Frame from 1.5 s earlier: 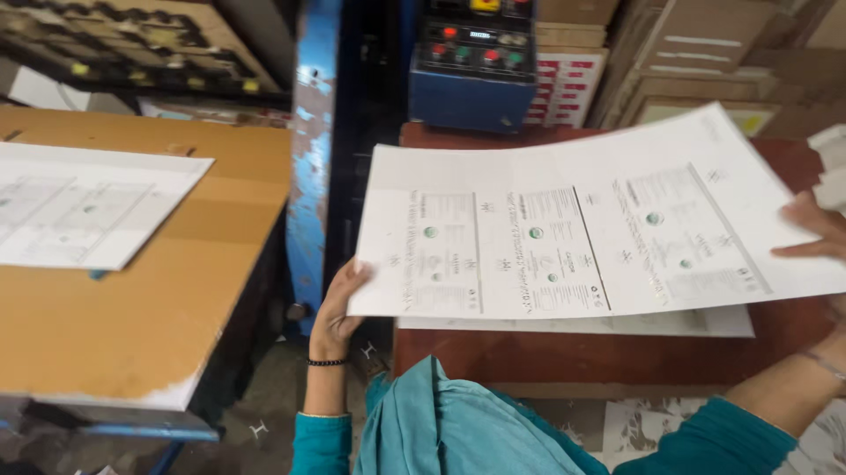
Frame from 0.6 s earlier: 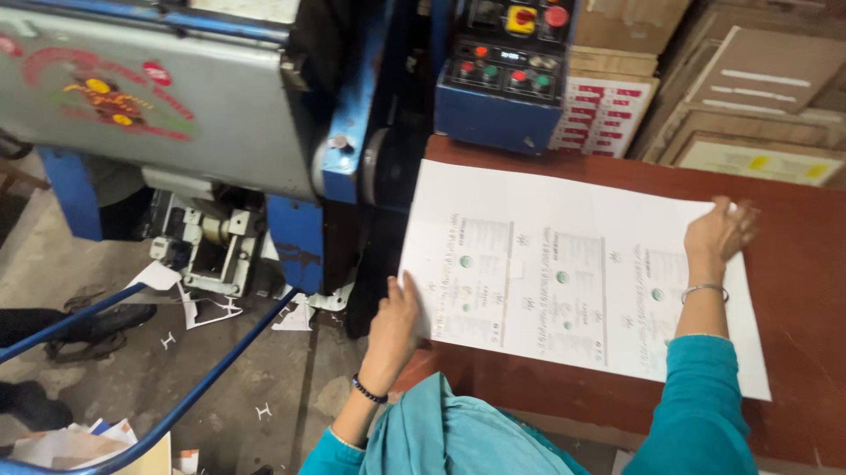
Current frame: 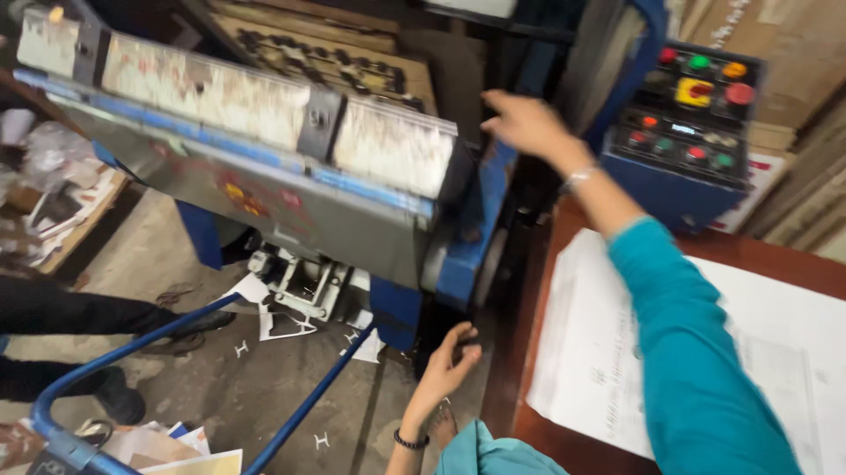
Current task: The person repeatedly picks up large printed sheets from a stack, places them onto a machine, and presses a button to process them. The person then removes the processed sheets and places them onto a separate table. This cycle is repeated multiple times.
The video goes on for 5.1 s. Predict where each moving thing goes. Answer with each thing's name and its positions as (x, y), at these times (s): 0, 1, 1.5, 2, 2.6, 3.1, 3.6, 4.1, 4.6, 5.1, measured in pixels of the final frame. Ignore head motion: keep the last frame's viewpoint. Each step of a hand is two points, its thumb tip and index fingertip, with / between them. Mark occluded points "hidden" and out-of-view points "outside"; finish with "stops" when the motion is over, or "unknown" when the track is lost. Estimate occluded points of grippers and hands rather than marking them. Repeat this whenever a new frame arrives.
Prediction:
large white printed sheet: hidden (745, 406) (684, 366) (697, 366) (697, 366) (697, 366) hidden hidden hidden hidden
large white printed sheet: hidden (299, 230) hidden hidden (284, 126) (524, 286) (706, 365) (646, 338) (711, 352) (711, 352)
large white printed sheet: hidden hidden hidden hidden hidden (173, 280) (173, 280) (196, 232) (220, 185) (242, 139)
left hand: (478, 355)/(467, 324) (542, 365)/(534, 335) (529, 442)/(540, 355) (549, 446)/(540, 348) (463, 341)/(468, 333) (379, 349)/(411, 326) (566, 338)/(559, 302) (534, 410)/(533, 353) (574, 447)/(554, 340) (459, 374)/(458, 351)
right hand: (494, 133)/(493, 105) outside outside outside (400, 168)/(386, 142) (683, 272)/(664, 257) outside outside (794, 274)/(797, 242) (361, 182)/(341, 159)

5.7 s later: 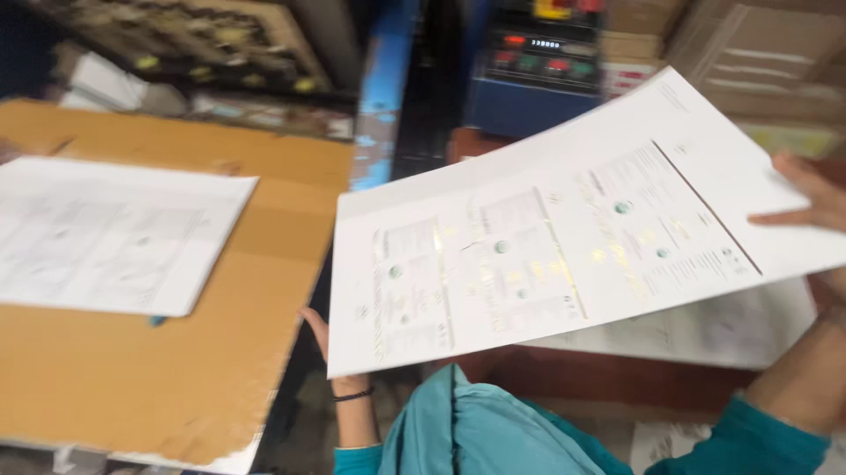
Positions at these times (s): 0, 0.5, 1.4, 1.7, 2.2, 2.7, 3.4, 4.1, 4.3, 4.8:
large white printed sheet: (555, 244) (659, 267) (633, 245) (633, 245) (633, 245) hidden hidden hidden hidden hidden
large white printed sheet: (99, 235) (99, 235) hidden hidden (187, 185) (702, 269) (646, 264) (585, 221) stops
large white printed sheet: hidden hidden hidden hidden outside outside hidden hidden (147, 74) (365, 239)
left hand: (318, 306)/(361, 280) (478, 339)/(436, 272) (486, 328)/(454, 264) (427, 310)/(412, 281) (346, 296)/(375, 277) (432, 268)/(443, 250) (457, 321)/(460, 259) (437, 307)/(403, 264) (415, 311)/(398, 286) (321, 315)/(340, 290)
right hand: (765, 212)/(745, 212) (815, 259)/(824, 230) (667, 146)/(665, 133) (409, 52)/(404, 41) (351, 193)/(318, 192) outside (748, 192)/(747, 177) (474, 72)/(474, 64) (305, 124)/(286, 102) (513, 194)/(482, 190)

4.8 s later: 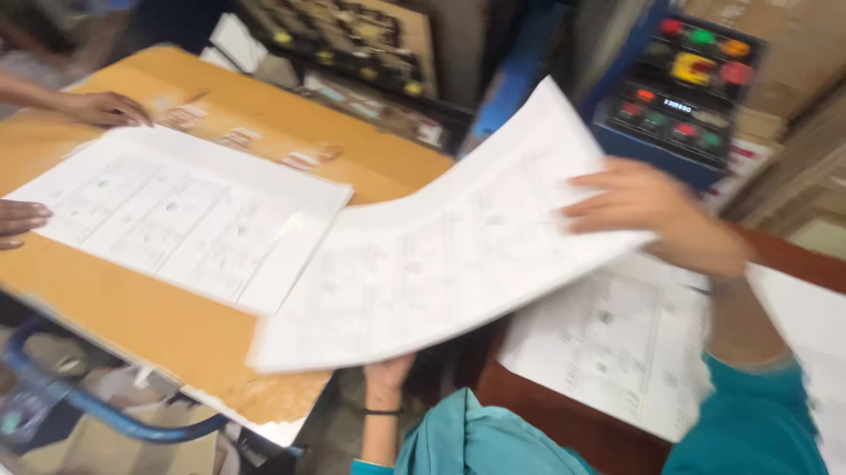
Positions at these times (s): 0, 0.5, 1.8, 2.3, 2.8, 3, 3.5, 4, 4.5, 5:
large white printed sheet: (456, 257) (750, 362) (675, 299) (675, 299) (675, 299) hidden hidden hidden hidden hidden
large white printed sheet: (185, 211) (185, 211) hidden (253, 156) (754, 339) (746, 359) (689, 338) (699, 305) stops
large white printed sheet: hidden hidden hidden outside outside outside (79, 116) (166, 94) (239, 74) (513, 205)
left hand: (375, 313)/(401, 294) (540, 321)/(520, 281) (492, 352)/(467, 303) (434, 316)/(458, 299) (478, 278)/(495, 271) (564, 314)/(544, 271) (518, 369)/(530, 310) (545, 381)/(553, 300) (416, 233)/(442, 226) (388, 244)/(416, 228)
right hand: (614, 247)/(582, 234) outside (625, 80)/(611, 70) (362, 201)/(351, 203) outside outside outside (808, 252)/(811, 227) (358, 133)/(346, 122) (706, 196)/(676, 179)

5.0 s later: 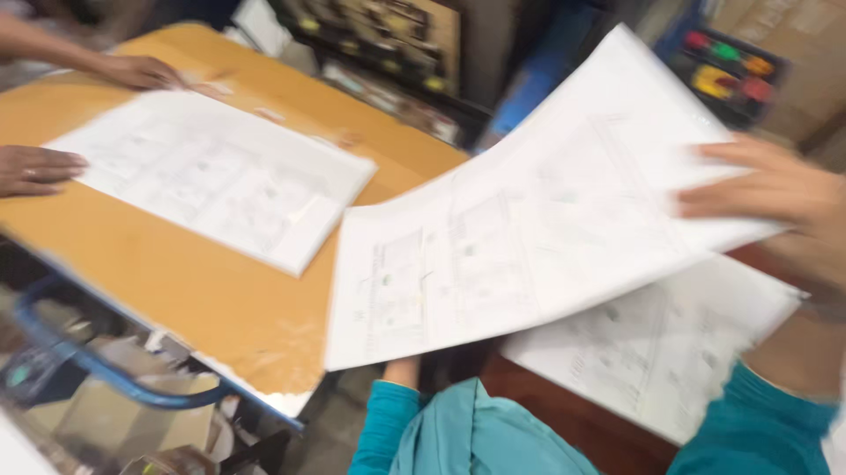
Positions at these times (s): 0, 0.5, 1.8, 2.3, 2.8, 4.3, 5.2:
large white printed sheet: (542, 231) (799, 395) (674, 309) (674, 309) (674, 309) hidden hidden
large white printed sheet: (211, 174) (211, 174) hidden (284, 154) (760, 345) (735, 340) (735, 340)
large white printed sheet: hidden hidden hidden (63, 239) (63, 239) hidden (757, 347)
left hand: (397, 250)/(427, 236) (583, 257)/(576, 242) (521, 299)/(511, 264) (425, 267)/(448, 260) (455, 281)/(502, 274) (487, 295)/(479, 265) (454, 263)/(488, 252)
right hand: (727, 231)/(698, 210) outside (606, 125)/(603, 115) (353, 209)/(341, 208) outside (534, 101)/(538, 78) outside

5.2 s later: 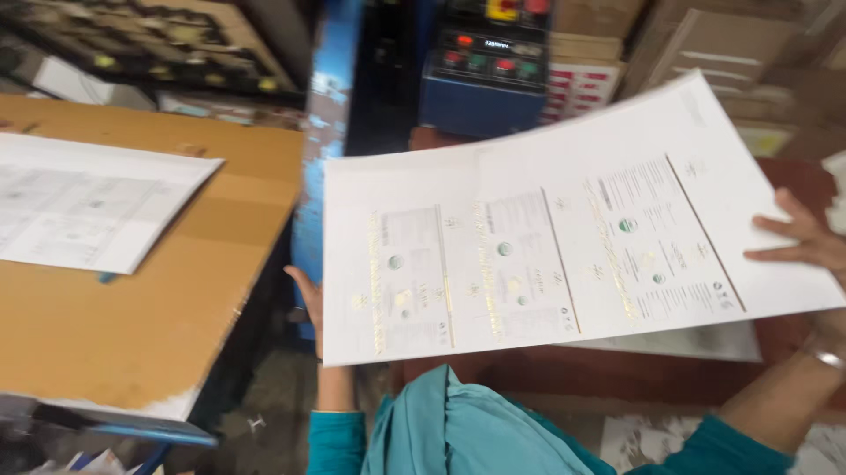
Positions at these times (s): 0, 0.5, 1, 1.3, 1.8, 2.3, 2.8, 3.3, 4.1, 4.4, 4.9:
large white printed sheet: (555, 244) (570, 257) (568, 250) (562, 235) (562, 235) (562, 235) hidden hidden hidden hidden hidden
large white printed sheet: (79, 201) hidden hidden hidden (43, 137) (424, 184) (576, 248) (563, 247) (584, 246) (591, 253) (586, 253)
left hand: (313, 265)/(348, 243) (419, 323)/(399, 243) (410, 320)/(410, 259) (437, 335)/(406, 254) (359, 284)/(363, 267) (234, 301)/(274, 264) (414, 279)/(389, 239) (405, 304)/(399, 251) (450, 328)/(408, 259) (378, 293)/(397, 274) (378, 291)/(401, 282)
right hand: (775, 252)/(748, 232) (738, 230)/(753, 202) (698, 179)/(695, 166) (607, 127)/(602, 113) (189, 179)/(168, 170) (591, 151)/(566, 134) (768, 297)/(760, 279) (691, 170)/(687, 170) (635, 275)/(638, 247) (783, 349)/(765, 321) (759, 315)/(773, 305)

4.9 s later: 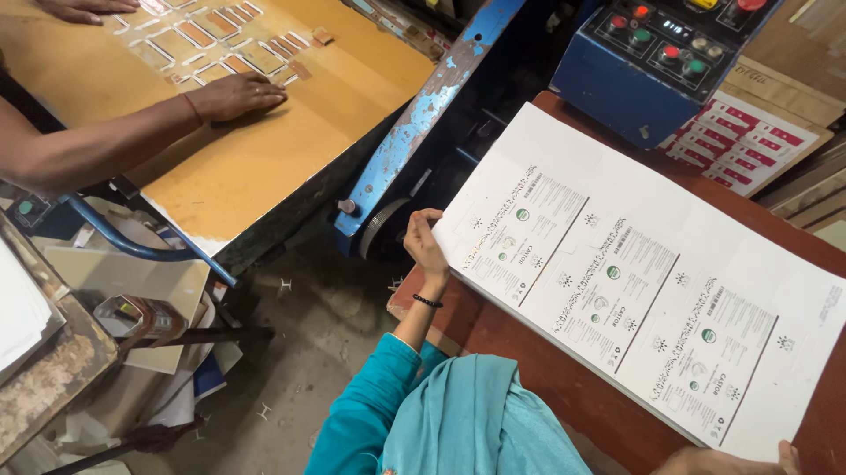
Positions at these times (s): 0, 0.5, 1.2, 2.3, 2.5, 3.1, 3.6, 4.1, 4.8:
large white printed sheet: (634, 284) (587, 235) stops
left hand: (417, 212)/(442, 218) (472, 212)/(449, 183) (507, 223)/(490, 185) (466, 259)/(474, 212) (431, 251)/(438, 193) outside outside outside outside
right hand: (792, 450)/(819, 451) (736, 390)/(801, 404) (570, 266)/(613, 251) (612, 227)/(633, 220) (607, 225)/(624, 216) (583, 231)/(604, 229) (586, 233)/(604, 228) (590, 231)/(615, 228) unknown

